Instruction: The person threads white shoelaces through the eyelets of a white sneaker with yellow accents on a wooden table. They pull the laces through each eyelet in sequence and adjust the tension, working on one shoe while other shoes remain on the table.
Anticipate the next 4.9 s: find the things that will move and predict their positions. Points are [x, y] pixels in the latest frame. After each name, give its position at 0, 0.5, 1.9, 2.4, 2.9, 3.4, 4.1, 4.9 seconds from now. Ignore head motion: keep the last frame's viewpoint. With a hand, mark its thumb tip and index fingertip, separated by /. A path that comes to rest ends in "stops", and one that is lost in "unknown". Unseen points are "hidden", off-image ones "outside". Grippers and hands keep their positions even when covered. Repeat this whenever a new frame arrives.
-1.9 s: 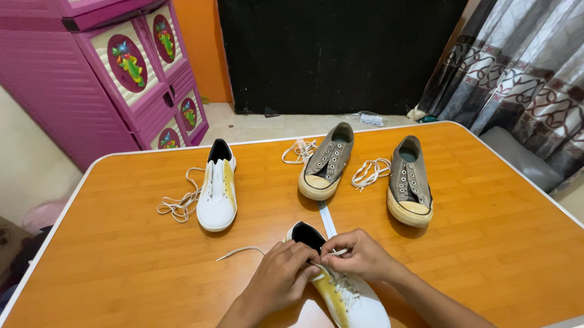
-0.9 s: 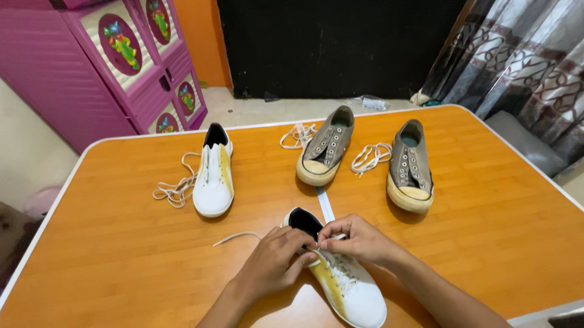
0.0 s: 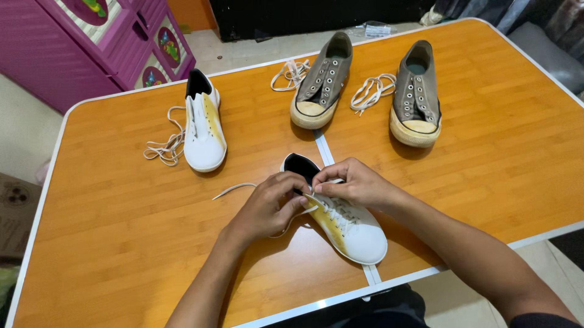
white shoelace: [321, 202] [321, 203] [316, 203] [304, 198] [309, 201] [311, 200] [301, 198] [328, 203]
left hand: [307, 202]/[304, 193] [307, 199]/[306, 192] [298, 197]/[296, 191] [252, 165]/[252, 163] [283, 186]/[280, 183] [284, 200]/[280, 206] [219, 173]/[222, 188] [329, 187]/[320, 192]
right hand: [318, 190]/[314, 194] [319, 195]/[315, 198] [324, 199]/[317, 192] [325, 191]/[320, 187] [331, 169]/[325, 166] [331, 168]/[323, 168] [328, 178]/[320, 176] [331, 183]/[325, 178]

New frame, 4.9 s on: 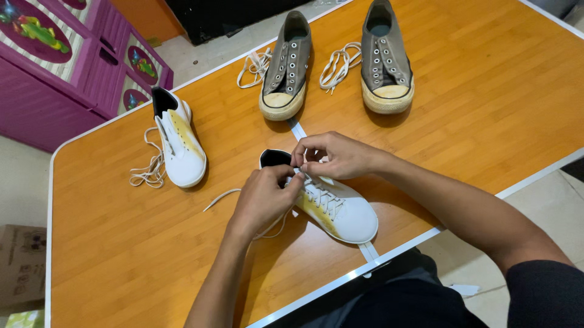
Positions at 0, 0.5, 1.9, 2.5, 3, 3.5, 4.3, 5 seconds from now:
white shoelace: [306, 190] [304, 192] [292, 198] [299, 182] [290, 176] [288, 174] [284, 174] [280, 213]
left hand: [301, 175]/[296, 180] [301, 176]/[303, 184] [251, 181]/[250, 174] [245, 166]/[247, 160] [204, 168]/[201, 163] [182, 168]/[178, 165] [151, 180]/[146, 175] [215, 177]/[211, 160]
right hand: [304, 169]/[298, 166] [310, 172]/[306, 169] [304, 179]/[292, 170] [311, 167]/[309, 173] [307, 156]/[303, 159] [313, 143]/[313, 138] [309, 146]/[314, 146] [304, 169]/[299, 166]

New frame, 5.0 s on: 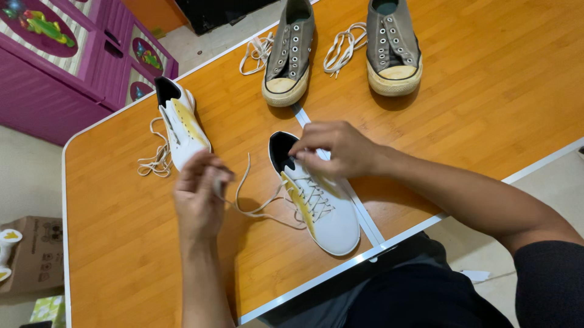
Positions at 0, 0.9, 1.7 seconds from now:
white shoelace: [278, 205] [309, 192] [311, 193]
left hand: [212, 170]/[208, 153] [302, 186]/[302, 176] [307, 180]/[307, 169]
right hand: [301, 160]/[296, 158] [311, 170]/[316, 174] [312, 173]/[314, 176]

